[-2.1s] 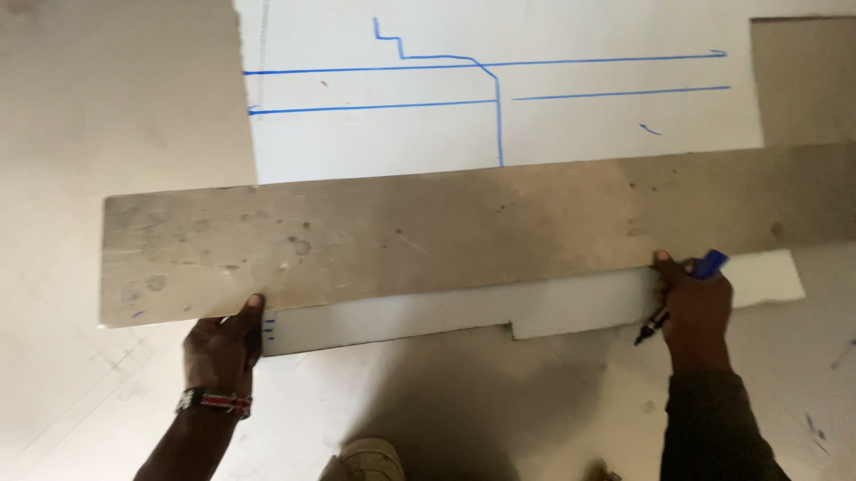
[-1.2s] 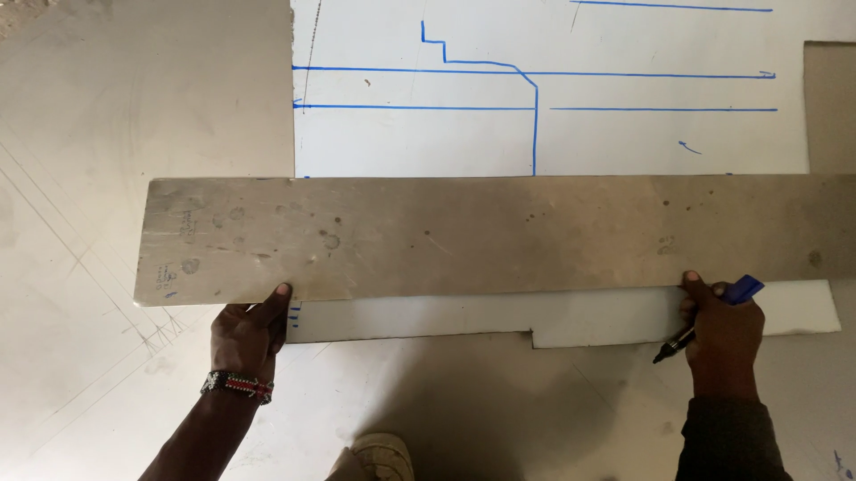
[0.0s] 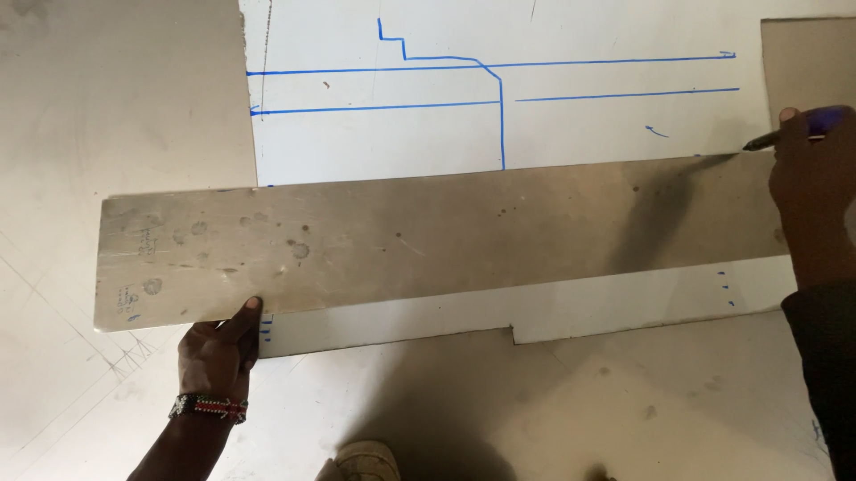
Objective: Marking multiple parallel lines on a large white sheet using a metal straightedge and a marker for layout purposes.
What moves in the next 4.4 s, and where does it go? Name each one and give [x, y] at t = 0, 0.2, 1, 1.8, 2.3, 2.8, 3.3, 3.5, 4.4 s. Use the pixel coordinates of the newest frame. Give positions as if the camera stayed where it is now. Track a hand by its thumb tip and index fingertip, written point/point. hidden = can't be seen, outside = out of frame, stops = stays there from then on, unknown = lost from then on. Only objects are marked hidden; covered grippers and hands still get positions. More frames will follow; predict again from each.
long metal straightedge: [504, 228] [504, 227] [507, 225] [499, 225] [506, 220] [499, 219] [503, 241] [509, 259] [507, 264]
marker with blue cap: [792, 132] [721, 135] [316, 147] [456, 130] [587, 145] [700, 319] [686, 323] [679, 342] [678, 341]
left hand: [260, 300]/[228, 349] [258, 298]/[224, 349] [277, 297]/[272, 315] [275, 298]/[271, 315] [265, 291]/[246, 322] [203, 261]/[189, 297] [216, 300]/[193, 334] [224, 315]/[198, 370] [227, 338]/[219, 381]
right hand: [793, 107]/[806, 122] [711, 118]/[740, 128] [312, 128]/[322, 130] [449, 112]/[463, 124] [604, 104]/[597, 112] [700, 264]/[709, 278] [692, 275]/[691, 275] [692, 295]/[691, 301] [687, 290]/[692, 295]

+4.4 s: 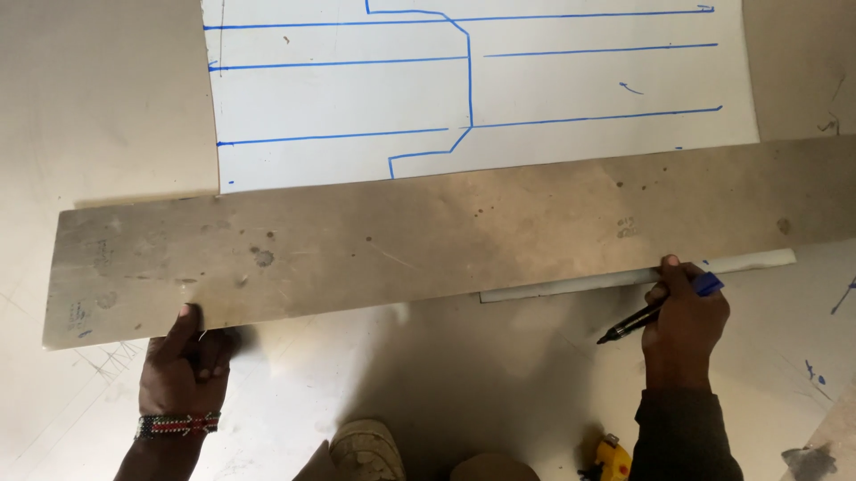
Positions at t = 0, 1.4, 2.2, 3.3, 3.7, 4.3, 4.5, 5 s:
marker with blue cap: [658, 311] [654, 314] [668, 319] [716, 181] [732, 138] [483, 101] [292, 135] [287, 151]
left hand: [195, 308]/[184, 350] [222, 290]/[184, 346] [221, 294]/[183, 345] [227, 295]/[224, 320] [224, 292]/[183, 348] [229, 286]/[243, 321] [231, 283]/[246, 323] [241, 289]/[244, 297]
right hand: [667, 258]/[672, 263] [649, 263]/[643, 266] [661, 268]/[654, 274] unknown

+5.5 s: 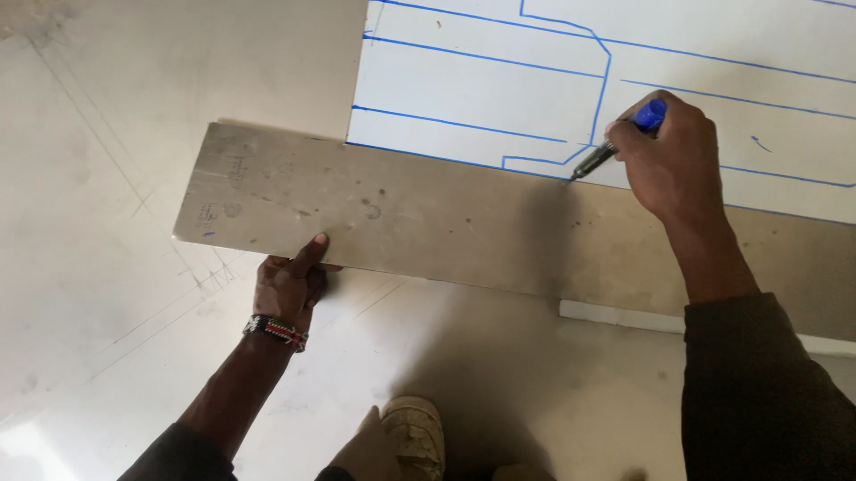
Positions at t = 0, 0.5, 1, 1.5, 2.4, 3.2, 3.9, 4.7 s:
long metal straightedge: [568, 239] [572, 240] [567, 238] [583, 259] [571, 277] [558, 229] [552, 229] [588, 232]
marker with blue cap: [619, 140] [653, 159] [766, 375] [698, 379] [668, 390] [641, 329] [633, 326] [670, 313]
left hand: [325, 238]/[329, 273] [325, 241]/[278, 280] [284, 223]/[268, 257] [259, 239]/[242, 285] [287, 265]/[287, 315] [314, 225]/[311, 222] [319, 216]/[323, 229] [354, 263]/[342, 222]
right hand: [616, 128]/[619, 142] [669, 142]/[657, 143] [775, 324]/[763, 322] [714, 310]/[699, 322] [682, 342]/[695, 364] [661, 290]/[651, 306] [648, 291]/[649, 298] [685, 282]/[686, 292]

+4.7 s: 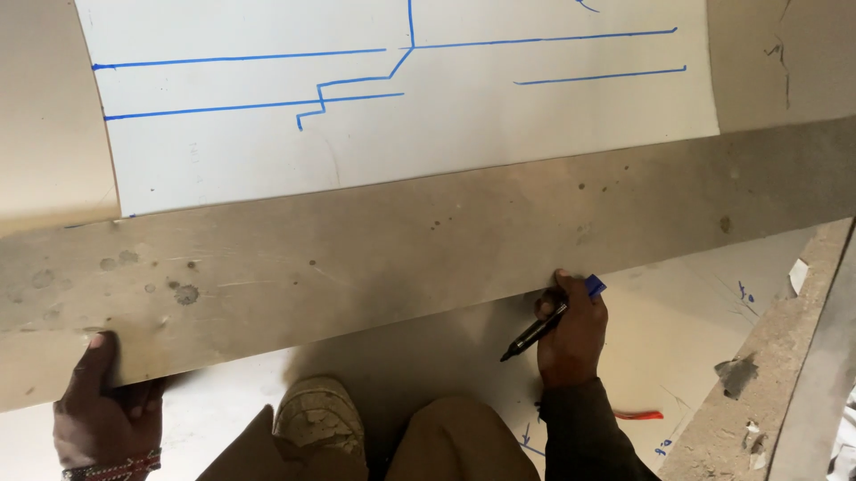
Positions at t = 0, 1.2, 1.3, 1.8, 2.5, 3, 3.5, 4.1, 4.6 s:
long metal straightedge: [439, 244] [437, 251] [435, 252] [401, 263] [413, 260] [430, 255] [432, 258] [389, 282] [343, 297]
marker with blue cap: [552, 319] [548, 323] [545, 325] [523, 336] [525, 337] [693, 281] [721, 142] [431, 185] outside
left hand: [153, 379]/[110, 334] [146, 387]/[104, 338] [145, 378]/[103, 339] [46, 361]/[41, 429] [123, 392]/[70, 346] [136, 390]/[89, 345] [135, 402]/[80, 350] [14, 388]/outside outside
right hand: [562, 275]/[564, 289] [561, 281]/[562, 291] [558, 282]/[557, 290] [524, 316]/[530, 294] [541, 297]/[530, 293] [725, 278]/[719, 284] [744, 107]/[742, 159] [397, 177]/[429, 185] outside

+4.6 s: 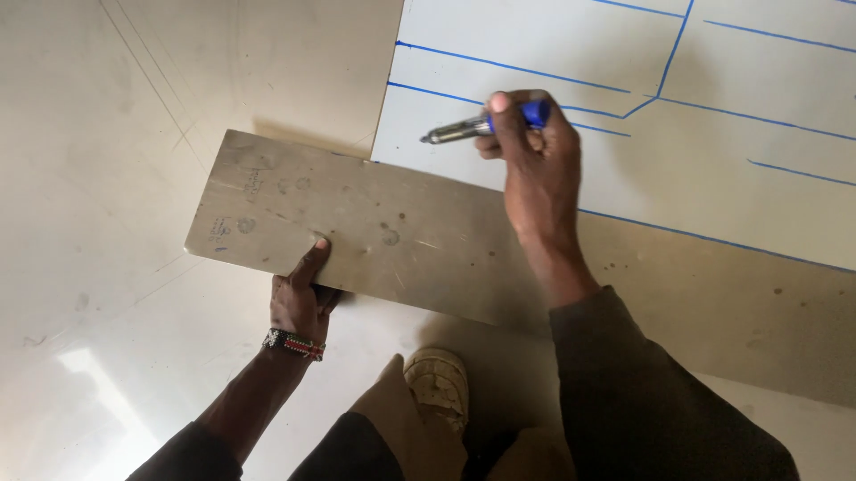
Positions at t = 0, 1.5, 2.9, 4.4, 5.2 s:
long metal straightedge: [591, 279] [635, 311] [665, 338] [618, 323] [638, 328]
marker with blue cap: [486, 126] outside outside [749, 465] [760, 462]
left hand: [326, 244]/[319, 260] [348, 265]/[330, 309] [357, 276]/[350, 315] [343, 308]/[329, 265] [347, 277]/[344, 285]
right hand: [502, 101]/[494, 106] outside/[845, 425] [843, 442]/[839, 468] [790, 431]/[783, 437] [805, 430]/[787, 436]

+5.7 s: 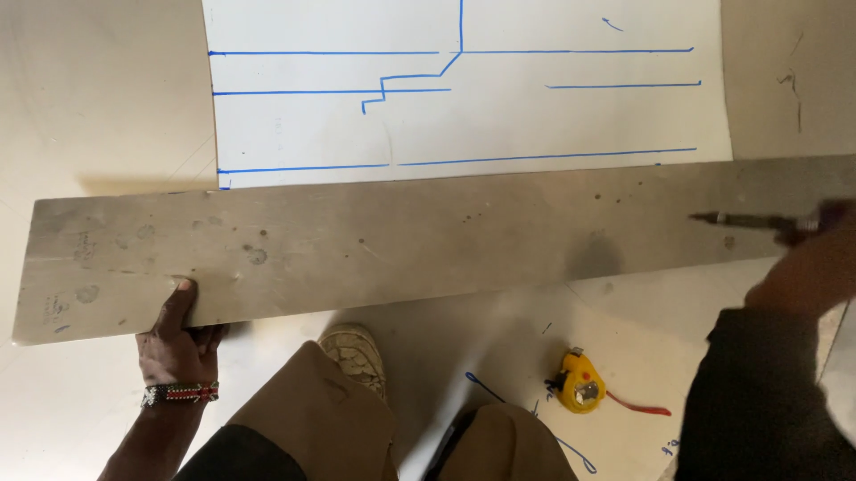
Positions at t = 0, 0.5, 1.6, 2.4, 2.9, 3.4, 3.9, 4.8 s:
long metal straightedge: [472, 232] [458, 233] [409, 237] [433, 240] [470, 232] [497, 231] [496, 239] [487, 246]
marker with blue cap: [769, 222] [726, 137] [221, 163] [392, 145] [671, 274] [662, 295] [669, 302] [654, 306]
left hand: [194, 284]/[182, 332] [186, 282]/[175, 323] [138, 281]/[137, 302] [159, 279]/[153, 298] [192, 281]/[185, 328] [218, 279]/[209, 329] [205, 291]/[197, 348] [201, 297]/[198, 340]
right hand: [819, 213]/[782, 224] [719, 105]/[739, 124] [205, 155]/[217, 149] [379, 138]/[388, 137] [689, 241]/[702, 241] [667, 256]/[673, 264] [678, 265]/[683, 266] [662, 268]/[664, 275]

